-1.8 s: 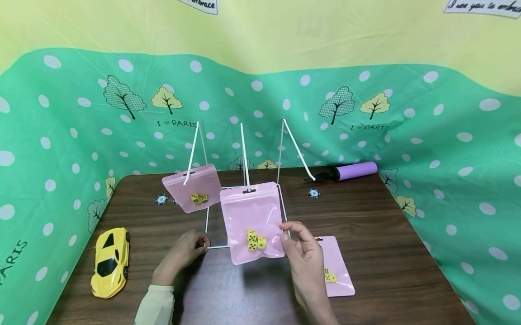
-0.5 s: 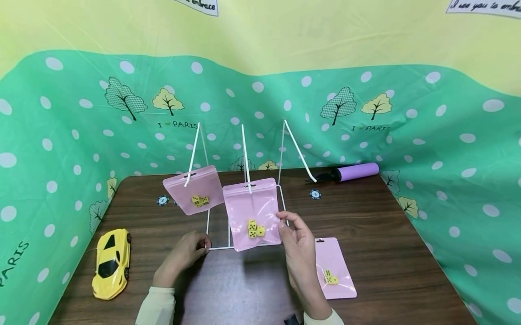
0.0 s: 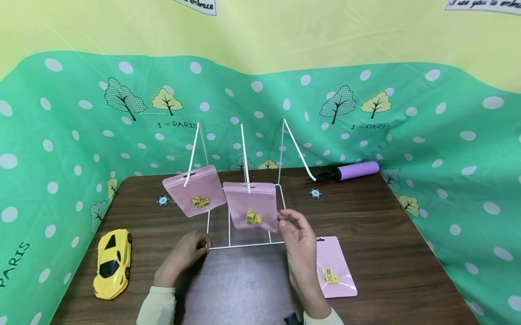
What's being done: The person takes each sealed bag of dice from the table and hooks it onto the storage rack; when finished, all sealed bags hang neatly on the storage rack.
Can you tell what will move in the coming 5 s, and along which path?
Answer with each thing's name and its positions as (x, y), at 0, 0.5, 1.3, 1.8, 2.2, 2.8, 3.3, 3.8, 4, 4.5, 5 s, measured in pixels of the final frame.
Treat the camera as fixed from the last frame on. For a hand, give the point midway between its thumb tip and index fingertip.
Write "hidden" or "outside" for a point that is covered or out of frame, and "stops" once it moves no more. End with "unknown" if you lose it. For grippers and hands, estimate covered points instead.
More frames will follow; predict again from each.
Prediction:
right hand: (289, 219) (295, 221) (308, 226) (331, 234) (343, 242) (359, 252) (372, 260) (377, 275) (375, 281) (367, 281) (357, 282)

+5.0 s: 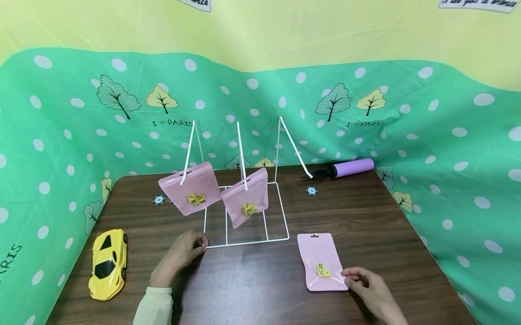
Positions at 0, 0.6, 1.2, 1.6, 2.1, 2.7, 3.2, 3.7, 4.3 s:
pink sealed bag of yellow dice: (322, 262) (326, 263) (343, 245) (345, 236) (349, 232) (353, 218) (356, 213) (352, 211) (334, 208)
right hand: (353, 278) (358, 277) (369, 264) (373, 256) (377, 249) (383, 240) (389, 236) (386, 235) (369, 233)

